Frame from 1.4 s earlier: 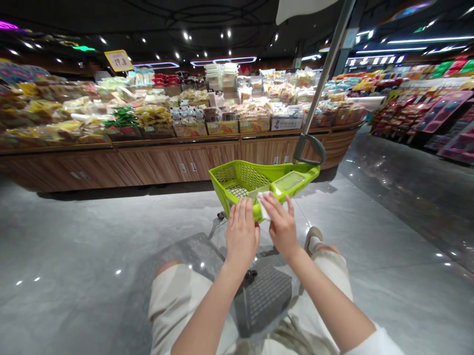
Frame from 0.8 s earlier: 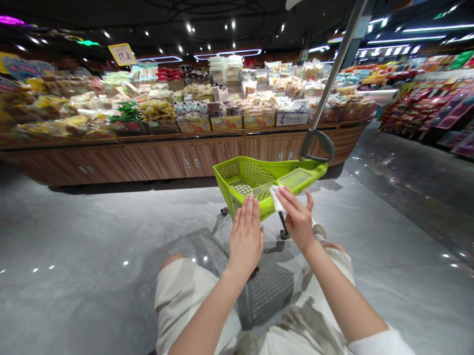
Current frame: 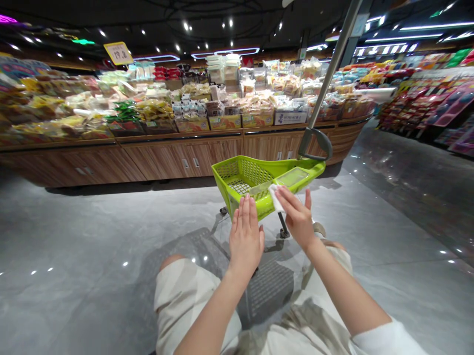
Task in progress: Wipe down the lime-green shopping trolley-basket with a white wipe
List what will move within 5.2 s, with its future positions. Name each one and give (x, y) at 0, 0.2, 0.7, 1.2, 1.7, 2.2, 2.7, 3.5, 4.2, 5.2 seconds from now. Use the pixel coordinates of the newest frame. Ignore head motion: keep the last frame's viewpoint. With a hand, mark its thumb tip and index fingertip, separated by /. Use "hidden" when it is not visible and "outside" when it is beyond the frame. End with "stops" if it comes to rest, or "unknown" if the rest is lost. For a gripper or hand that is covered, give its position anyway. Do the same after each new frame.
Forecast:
white wipe: (276, 197) (276, 196) (257, 200) (256, 199) (258, 198) (276, 189) (283, 184) (280, 187) (261, 198) (281, 183)
right hand: (287, 209)/(273, 193) (287, 211)/(274, 192) (263, 224)/(254, 202) (267, 219)/(255, 201) (274, 211)/(261, 196) (287, 203)/(274, 188) (291, 200)/(280, 184) (289, 202)/(278, 187) (276, 213)/(263, 198) (288, 198)/(278, 182)

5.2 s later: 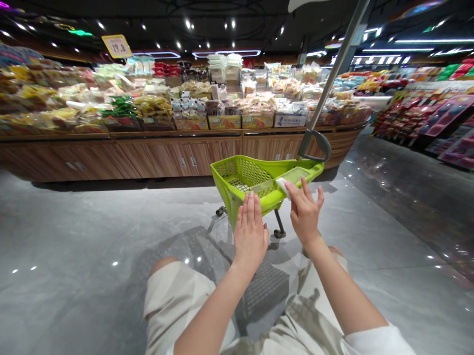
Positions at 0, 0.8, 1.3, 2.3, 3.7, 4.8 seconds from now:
white wipe: (283, 185) (282, 185) (265, 194) (263, 194) (265, 198) (279, 192)
right hand: (290, 201)/(280, 184) (290, 203)/(278, 186) (281, 209)/(270, 192) (270, 216)/(261, 196) (281, 213)/(267, 199) (289, 205)/(277, 189)

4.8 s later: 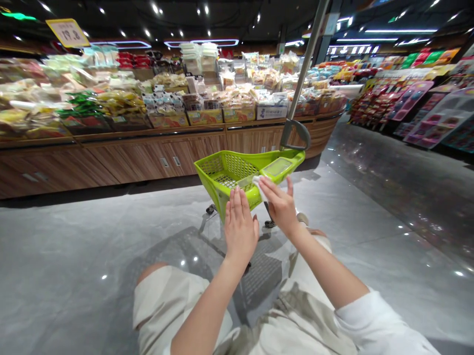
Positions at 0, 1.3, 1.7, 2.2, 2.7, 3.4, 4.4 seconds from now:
white wipe: (258, 184) (246, 189) (245, 189) (248, 192) (278, 177) (238, 198) (259, 174)
lime-green shopping trolley-basket: (244, 177) (243, 178) (243, 178) (245, 177) (238, 181) (229, 185) (235, 177)
left hand: (252, 216)/(243, 189) (249, 216)/(243, 190) (249, 217)/(243, 191) (247, 216)/(243, 190) (226, 220)/(223, 195) (238, 220)/(234, 190) (238, 207)/(231, 180)
right hand: (270, 196)/(257, 181) (264, 201)/(249, 187) (265, 202)/(249, 187) (264, 206)/(246, 194) (288, 188)/(277, 172) (245, 205)/(232, 189) (263, 181)/(252, 171)

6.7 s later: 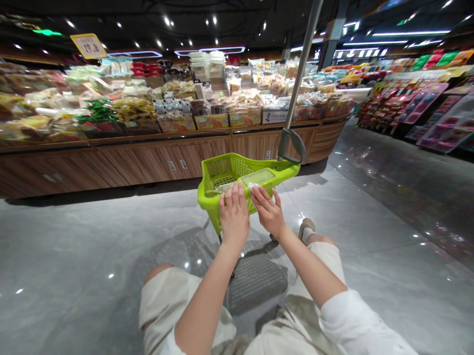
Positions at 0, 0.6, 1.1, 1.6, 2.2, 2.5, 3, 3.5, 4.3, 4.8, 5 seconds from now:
white wipe: (252, 186) (281, 178) (249, 186) (243, 185) (274, 176) (267, 185) (277, 185) (245, 189) (243, 185) (247, 186) (277, 173)
right hand: (266, 203)/(254, 190) (281, 195)/(279, 175) (260, 192)/(248, 178) (255, 191)/(241, 182) (277, 190)/(267, 171) (273, 198)/(265, 180) (277, 201)/(275, 183) (259, 207)/(246, 194) (259, 197)/(244, 185) (259, 196)/(244, 185) (283, 181)/(272, 171)

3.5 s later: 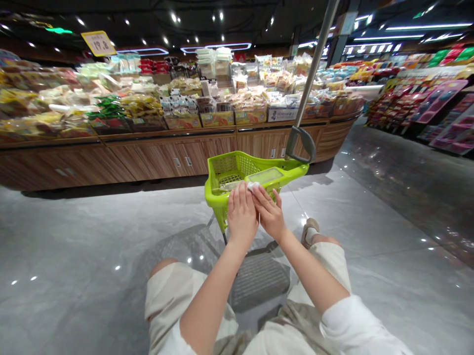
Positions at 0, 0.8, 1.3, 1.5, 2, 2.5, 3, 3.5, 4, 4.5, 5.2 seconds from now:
white wipe: (253, 186) (251, 182) (255, 183) (285, 170) (285, 171) (278, 173) (270, 182) (258, 188) (282, 182) (260, 191) (283, 170)
right hand: (266, 205)/(253, 191) (267, 194)/(252, 182) (267, 193)/(252, 182) (292, 179)/(280, 169) (289, 178)/(277, 169) (282, 183)/(271, 173) (276, 195)/(268, 179) (268, 206)/(258, 192) (280, 198)/(279, 179) (268, 207)/(256, 195) (285, 190)/(278, 170)

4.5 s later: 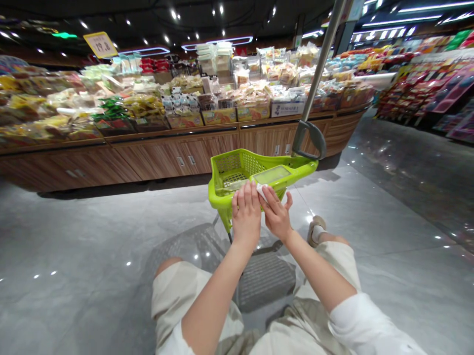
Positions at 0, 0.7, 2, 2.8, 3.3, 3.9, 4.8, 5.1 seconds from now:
white wipe: (262, 190) (286, 168) (283, 167) (288, 168) (296, 173) (284, 180) (276, 179) (281, 182)
right hand: (271, 207)/(258, 194) (289, 189)/(281, 168) (287, 175)/(276, 167) (294, 181)/(282, 167) (293, 193)/(289, 174) (285, 201)/(280, 181) (282, 201)/(275, 180) (294, 194)/(282, 175)

